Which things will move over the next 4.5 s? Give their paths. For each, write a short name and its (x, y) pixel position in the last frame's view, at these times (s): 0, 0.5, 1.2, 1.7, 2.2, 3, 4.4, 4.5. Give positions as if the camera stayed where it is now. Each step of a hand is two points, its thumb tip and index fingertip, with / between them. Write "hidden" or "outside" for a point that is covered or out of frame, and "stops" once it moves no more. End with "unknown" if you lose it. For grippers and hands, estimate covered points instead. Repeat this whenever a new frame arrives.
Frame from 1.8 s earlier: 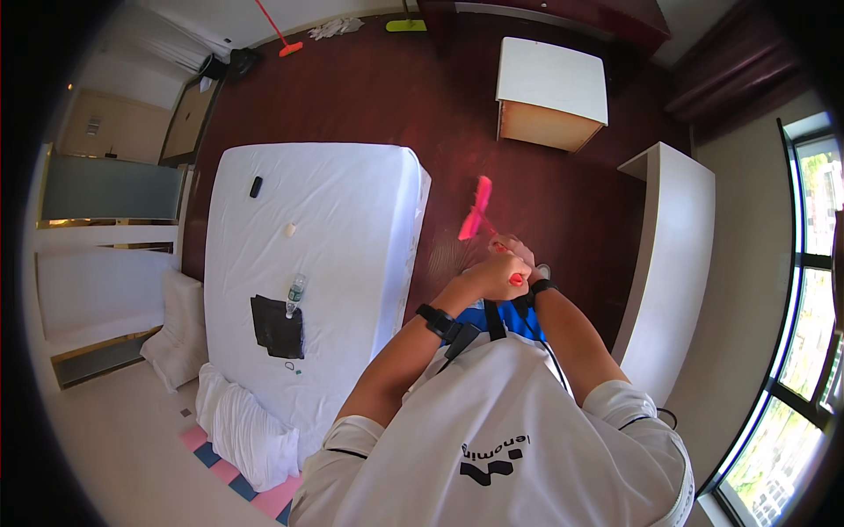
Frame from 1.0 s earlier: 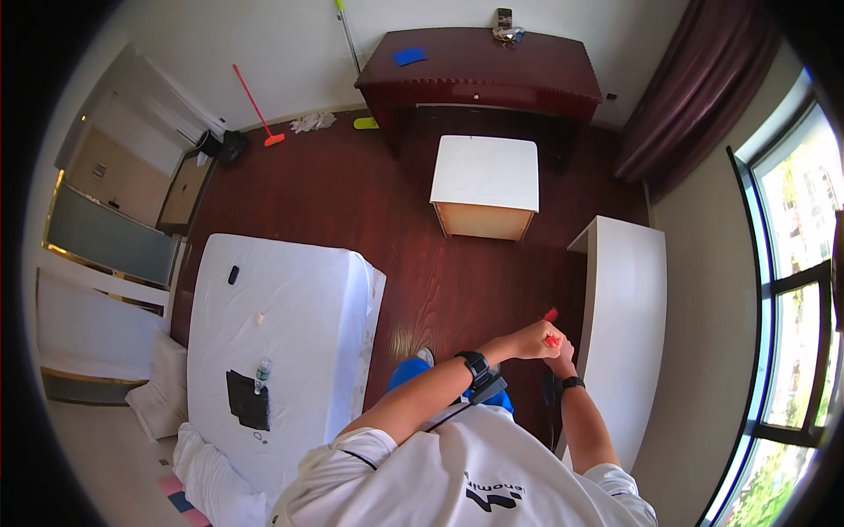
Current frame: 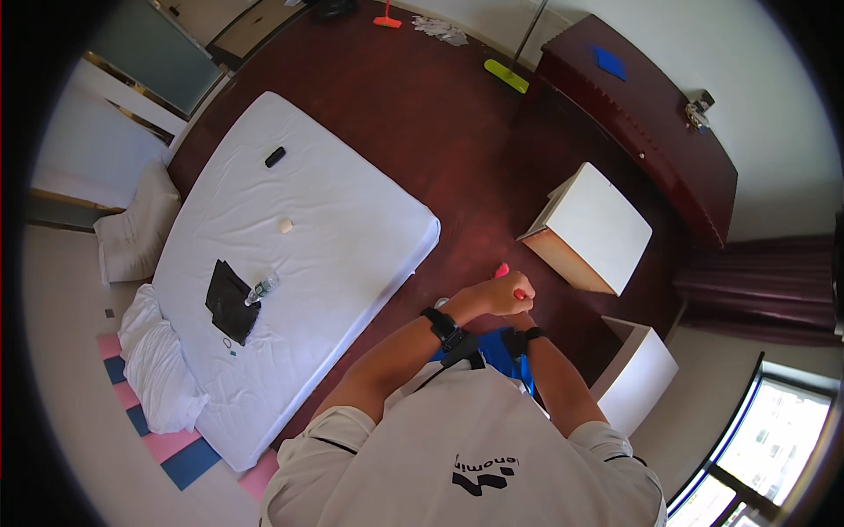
pink broom with red handle: (502, 273) (495, 197) (527, 193) (495, 104) (429, 137) (459, 54) (427, 52) (427, 50)
left hand: (532, 305)/(524, 307) (544, 271)/(536, 267) (564, 188)/(554, 193) (549, 137)/(540, 140) (490, 114)/(483, 121) (489, 58)/(484, 61) (460, 27)/(455, 31) (459, 28)/(454, 32)
right hand: (500, 294)/(503, 287) (500, 225)/(502, 214) (518, 208)/(515, 202) (501, 130)/(499, 123) (456, 152)/(453, 151) (466, 86)/(465, 86) (443, 74)/(444, 74) (443, 73)/(444, 73)

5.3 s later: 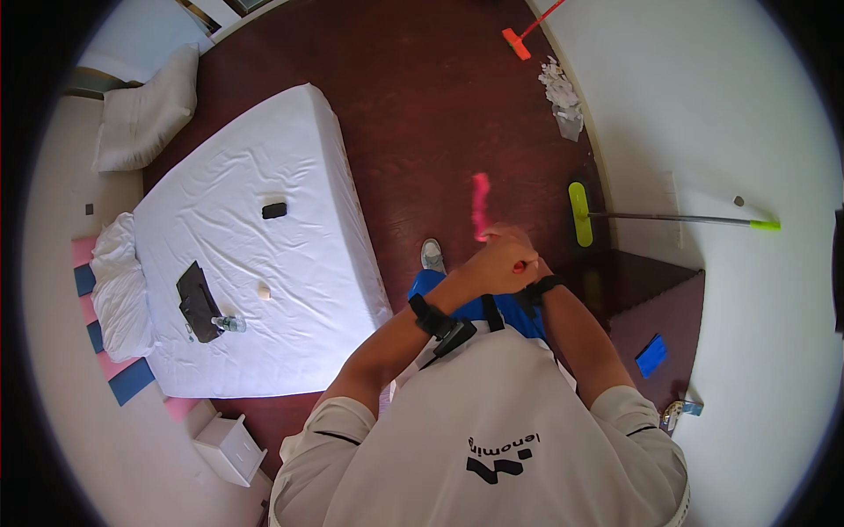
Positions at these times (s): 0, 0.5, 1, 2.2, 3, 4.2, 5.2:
pink broom with red handle: (483, 229) (438, 196) (567, 142) (361, 120) (524, 54) (377, 30) outside
left hand: (537, 265)/(529, 267) (523, 224)/(512, 225) (548, 153)/(538, 161) (445, 109)/(437, 118) (497, 35)/(490, 46) (401, 1)/(394, 8) outside
right hand: (494, 245)/(491, 241) (462, 213)/(457, 208) (539, 168)/(535, 162) (381, 139)/(378, 136) (491, 82)/(487, 80) (407, 51)/(403, 48) (398, 3)/(399, 7)

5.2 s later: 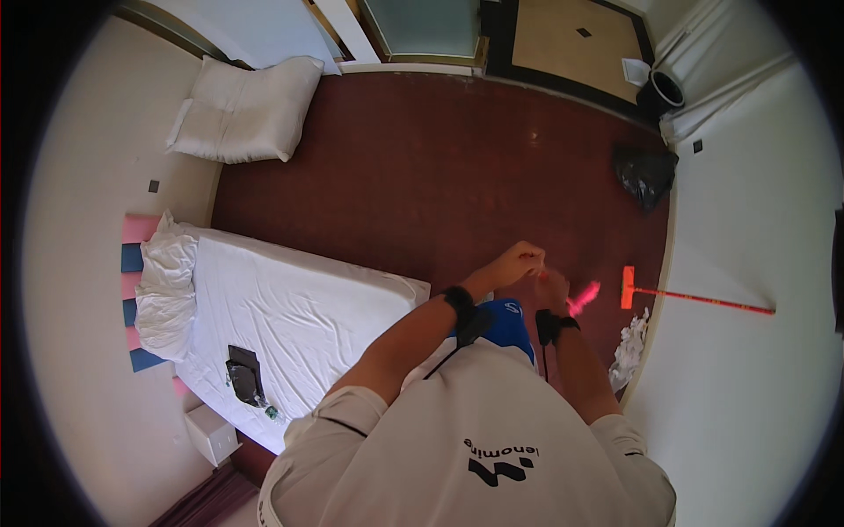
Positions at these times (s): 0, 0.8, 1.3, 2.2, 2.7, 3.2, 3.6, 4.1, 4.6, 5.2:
pink broom with red handle: (576, 302) (456, 167) (376, 127) (255, 140) (273, 153) (315, 178) (282, 188) (275, 190) (294, 193) (241, 193)
left hand: (547, 269)/(535, 275) (499, 172)/(491, 174) (358, 114)/(358, 121) (232, 140)/(232, 149) (186, 160)/(188, 173) (222, 190)/(223, 199) (214, 190)/(217, 201) (191, 198)/(192, 209) (226, 184)/(228, 197) (180, 213)/(184, 221)
right hand: (540, 275)/(539, 274) (486, 174)/(486, 174) (392, 142)/(391, 140) (261, 164)/(258, 164) (253, 176)/(256, 175) (294, 190)/(298, 188) (298, 188)/(300, 184) (267, 193)/(273, 191) (311, 194)/(315, 192) (250, 192)/(251, 190)

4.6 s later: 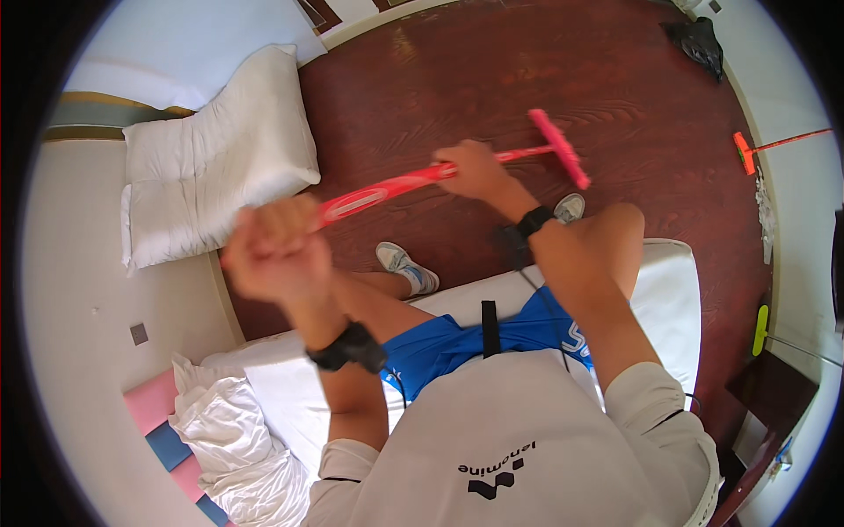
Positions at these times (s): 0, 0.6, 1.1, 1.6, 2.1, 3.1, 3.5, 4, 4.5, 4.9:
pink broom with red handle: (442, 171) (301, 236) (361, 188) (455, 186) (300, 254) (256, 274) (291, 232) (354, 197) (295, 245) (317, 191)
left hand: (240, 227)/(264, 267) (140, 423)/(174, 432) (176, 276)/(197, 310) (284, 215)/(304, 243) (108, 376)/(133, 405) (58, 296)/(79, 341) (100, 211)/(120, 257) (177, 269)/(201, 294) (97, 341)/(129, 379) (134, 222)/(150, 255)
right hand: (436, 181)/(442, 173) (301, 242)/(302, 236) (360, 186)/(365, 181) (454, 179)/(458, 174) (283, 269)/(289, 262) (275, 270)/(288, 268) (307, 228)/(318, 229) (366, 197)/(375, 190) (305, 247)/(315, 242) (320, 193)/(329, 191)

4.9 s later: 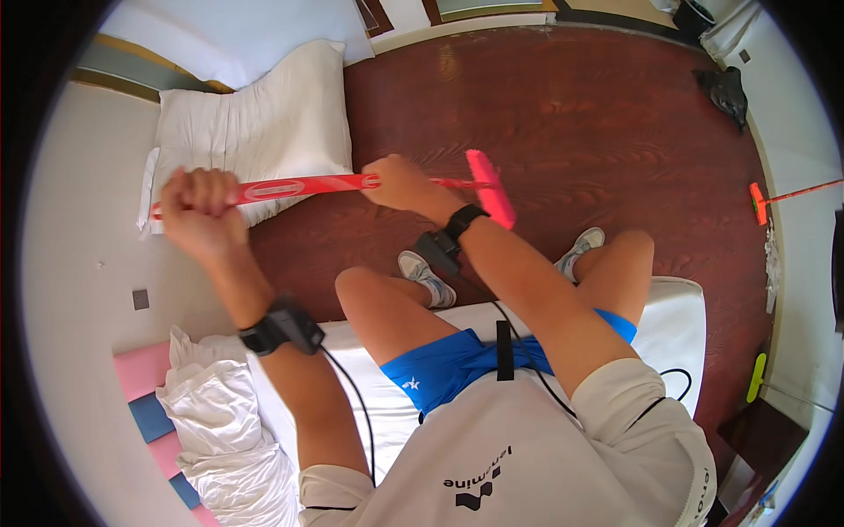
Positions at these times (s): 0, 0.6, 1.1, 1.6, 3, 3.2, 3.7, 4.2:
pink broom with red handle: (373, 182) (436, 176) (335, 189) (490, 182) (455, 170) (437, 173) (388, 191) (343, 247)
left hand: (180, 167)/(190, 206) (255, 168)/(266, 200) (126, 193)/(139, 242) (349, 164)/(354, 186) (279, 153)/(284, 186) (232, 148)/(242, 191) (183, 230)/(206, 268) (157, 346)/(193, 384)
right hand: (367, 187)/(375, 187) (436, 183)/(441, 182) (328, 194)/(335, 189) (485, 184)/(489, 178) (450, 171)/(457, 171) (421, 176)/(429, 175) (384, 204)/(384, 194) (344, 250)/(345, 244)

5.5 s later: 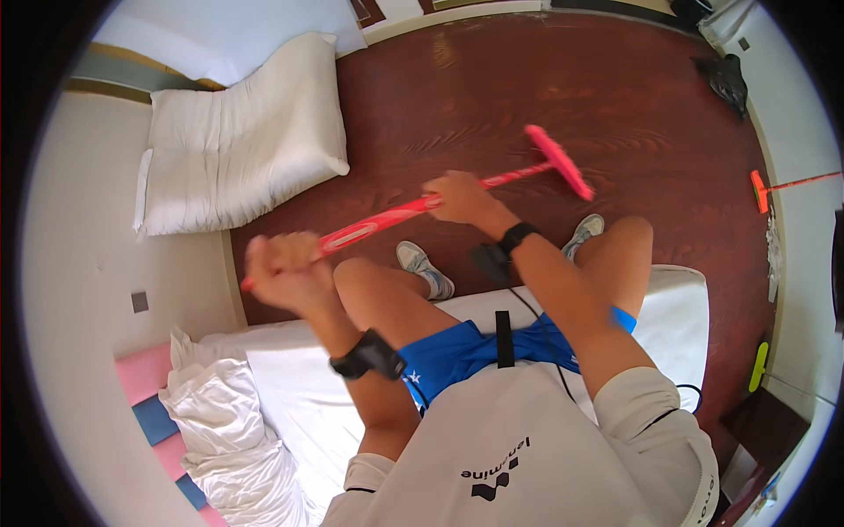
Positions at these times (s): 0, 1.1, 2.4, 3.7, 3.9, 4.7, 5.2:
pink broom with red handle: (433, 202) (502, 96) outside outside outside outside outside
left hand: (255, 251)/(279, 278) (275, 61)/(285, 112) outside outside outside outside outside
right hand: (435, 207)/(439, 203) (463, 135)/(465, 130) (513, 70)/(519, 60) outside outside outside outside

